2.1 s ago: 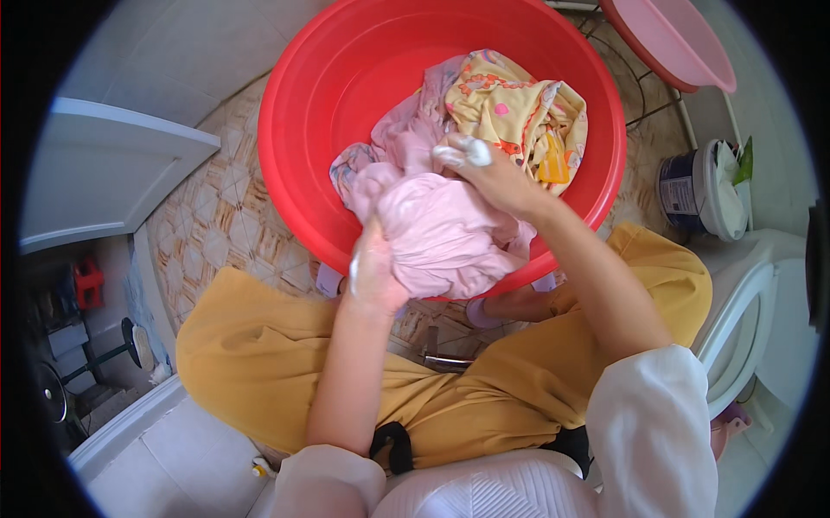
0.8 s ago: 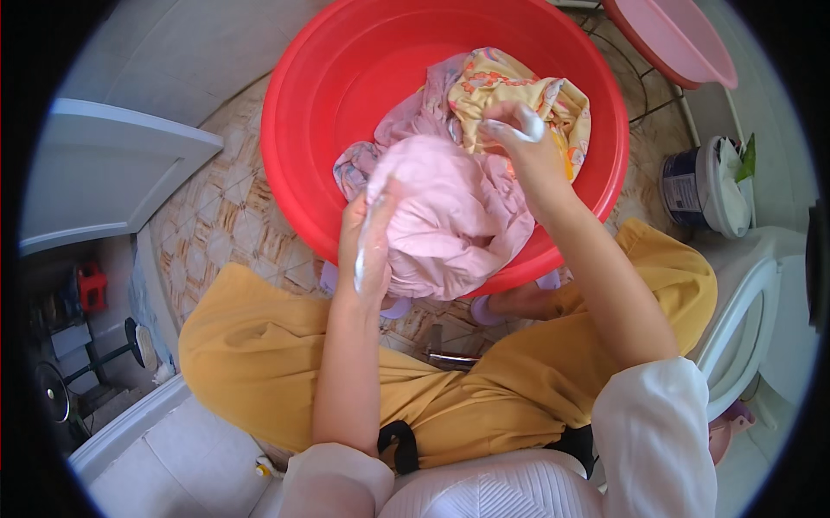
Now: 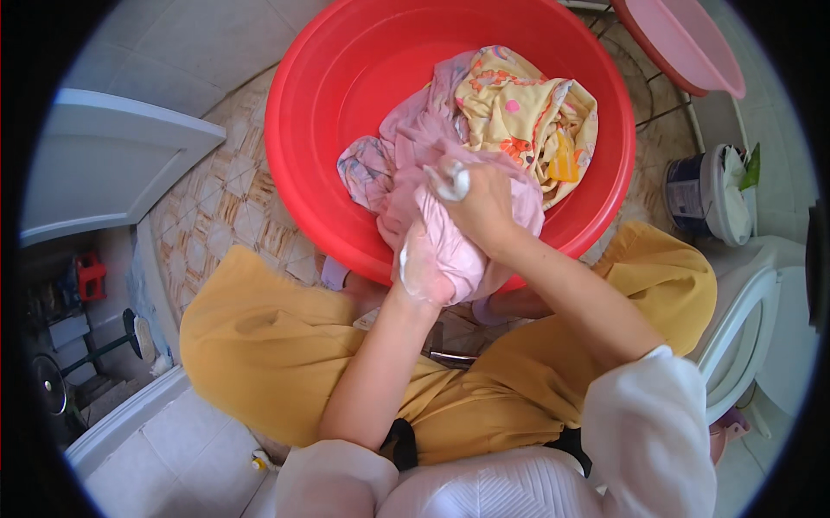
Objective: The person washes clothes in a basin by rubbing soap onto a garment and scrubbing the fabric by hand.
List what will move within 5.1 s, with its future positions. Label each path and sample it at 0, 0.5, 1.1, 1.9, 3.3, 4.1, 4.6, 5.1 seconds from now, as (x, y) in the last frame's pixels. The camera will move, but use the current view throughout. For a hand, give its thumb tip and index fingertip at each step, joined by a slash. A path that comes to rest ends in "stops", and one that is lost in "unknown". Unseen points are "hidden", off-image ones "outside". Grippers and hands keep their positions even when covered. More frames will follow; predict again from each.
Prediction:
pink garment: (444, 207) (439, 185) (434, 200) (432, 187) (424, 194) (427, 183) (438, 211) (429, 208)
left hand: (427, 194)/(459, 187) (415, 207)/(448, 199) (410, 199)/(448, 199) (427, 194)/(453, 189) (408, 203)/(436, 194) (418, 207)/(442, 193) (382, 181)/(432, 169) (373, 187)/(394, 176)
right hand: (421, 208)/(428, 205) (404, 217)/(410, 214) (421, 220)/(429, 221) (410, 222)/(423, 226) (397, 262)/(409, 253) (407, 242)/(420, 231) (479, 138)/(486, 141) (455, 205)/(454, 208)

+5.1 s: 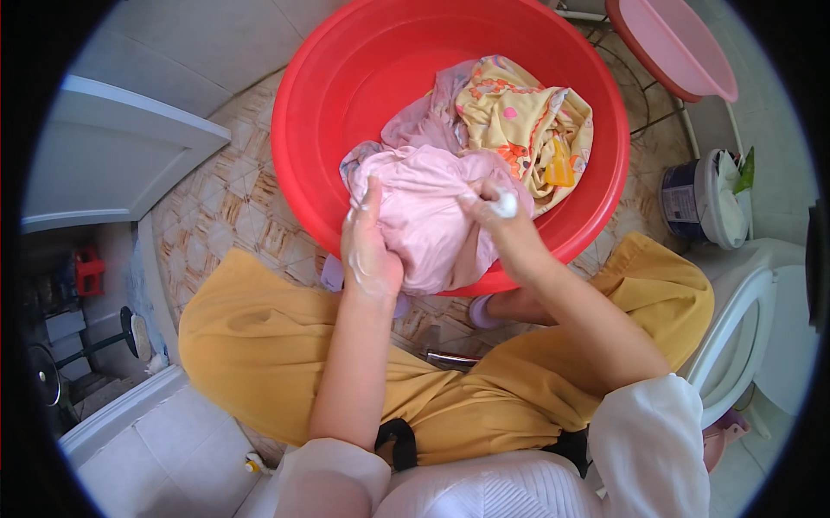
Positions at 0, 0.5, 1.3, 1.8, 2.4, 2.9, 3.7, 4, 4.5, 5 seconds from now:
pink garment: (434, 205) (431, 194) (450, 185) (443, 196) (435, 196) (441, 189) (441, 188) (441, 176) (388, 191) (411, 191)
left hand: (383, 182)/(402, 174) (403, 207)/(430, 204) (424, 188)/(451, 181) (426, 190)/(450, 182) (428, 192)/(449, 187) (420, 198)/(439, 197) (414, 187)/(445, 179) (419, 194)/(447, 189) (437, 171)/(462, 169) (446, 166)/(469, 173)
right hand: (460, 203)/(458, 206) (410, 236)/(422, 224) (421, 234)/(429, 233) (402, 267)/(410, 266) (429, 208)/(443, 216) (427, 214)/(439, 223) (419, 225)/(430, 227) (429, 217)/(439, 218) (425, 221)/(435, 219) (461, 169)/(468, 178)

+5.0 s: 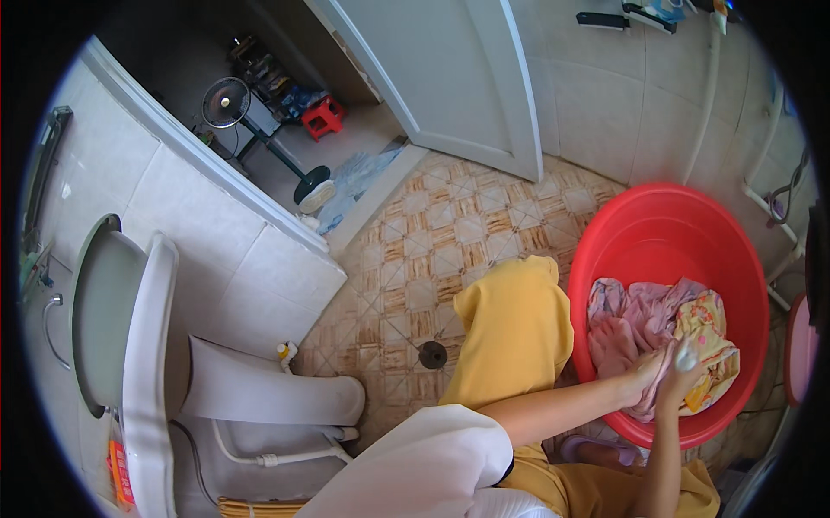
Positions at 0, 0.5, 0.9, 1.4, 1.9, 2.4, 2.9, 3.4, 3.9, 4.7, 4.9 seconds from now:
pink garment: (635, 334) (642, 329) (646, 334) (651, 340) (657, 346) stops
left hand: (659, 338)/(664, 353) (666, 347)/(674, 355) (654, 350)/(663, 357) (656, 343)/(667, 370) (651, 305)/(657, 311) (651, 298)/(656, 302) (651, 304)/(651, 303) (651, 310)/(654, 328) (640, 346)/(650, 346) (650, 339)/(662, 345) (626, 339)/(638, 348)
right hand: (671, 345)/(668, 353) (669, 353)/(675, 354) (671, 349)/(668, 357) (665, 351)/(666, 356) (700, 339)/(681, 353) (704, 343)/(692, 339) (699, 339)/(689, 336) (698, 334)/(688, 335) (637, 344)/(641, 346) (614, 361)/(614, 367) (623, 358)/(623, 364)

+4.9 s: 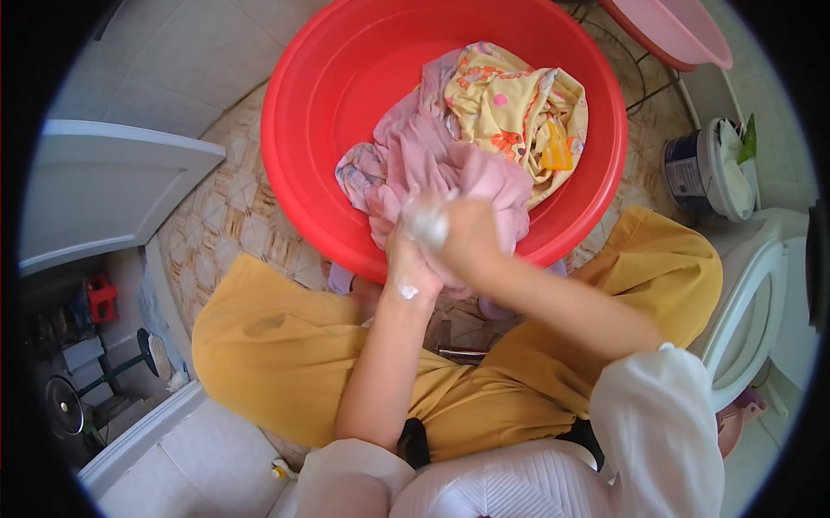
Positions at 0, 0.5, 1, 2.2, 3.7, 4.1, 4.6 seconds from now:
pink garment: (438, 181) (433, 183) (434, 180) (425, 197) (436, 193) (438, 197) (414, 210)
left hand: (391, 214)/(413, 206) (413, 200)/(430, 198) (410, 202)/(433, 190) (433, 224)/(445, 221) (414, 226)/(420, 209) (383, 204)/(405, 192) (302, 232)/(288, 202)
right hand: (402, 247)/(411, 248) (415, 206)/(429, 216) (416, 227)/(423, 230) (425, 249)/(431, 251) (386, 306)/(399, 301) (404, 290)/(395, 279) (480, 165)/(488, 164)

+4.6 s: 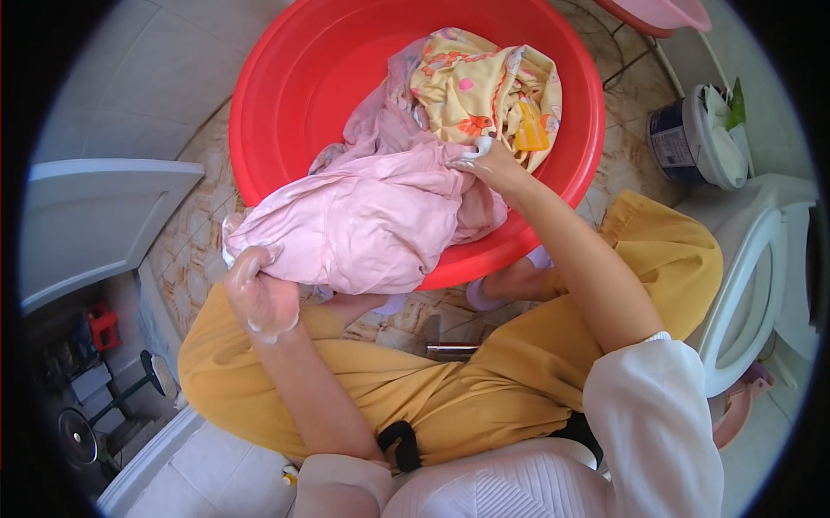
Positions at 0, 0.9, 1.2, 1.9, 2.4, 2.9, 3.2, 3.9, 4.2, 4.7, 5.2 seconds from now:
pink garment: (383, 207) (392, 193) (386, 198) (417, 205) (415, 196) (385, 187) (391, 188) (370, 180) (390, 179) (412, 189) (407, 190)
left hand: (267, 242)/(251, 213) (250, 213)/(255, 199) (232, 217)/(250, 214) (402, 256)/(407, 247) (403, 178)/(398, 196) (310, 184)/(324, 164) (360, 193)/(373, 187) (301, 229)/(302, 224) (346, 246)/(339, 243) (370, 244)/(373, 234) (346, 231)/(354, 210)
right hand: (452, 153)/(462, 151) (530, 70)/(523, 73) (513, 88)/(511, 97) (477, 165)/(489, 150) (478, 137)/(469, 126) (463, 176)/(466, 174) (467, 199)/(464, 192) (400, 97)/(411, 102) (491, 139)/(499, 139) (499, 181)/(510, 182) (517, 141)/(521, 149)

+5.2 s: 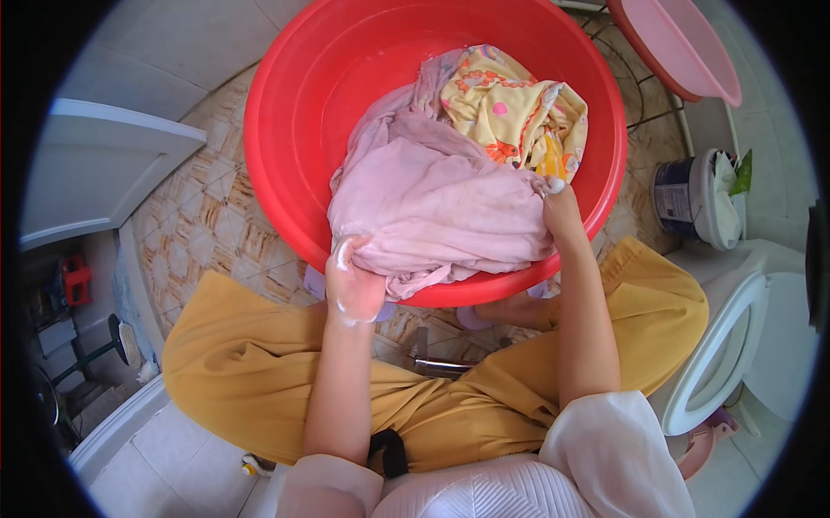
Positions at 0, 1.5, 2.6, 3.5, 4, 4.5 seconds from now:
orange soap bar: (551, 158) (371, 256) (476, 190) (457, 220) (435, 241) (438, 245)
left hand: (365, 235)/(373, 214) (382, 233)/(414, 216) (414, 231)/(434, 221) (464, 238)/(460, 224) (446, 236)/(446, 222) (422, 239)/(438, 239)
right hand: (541, 175)/(541, 183) (400, 239)/(403, 226) (463, 186)/(452, 173) (475, 181)/(457, 186) (444, 230)/(441, 211) (460, 216)/(452, 212)

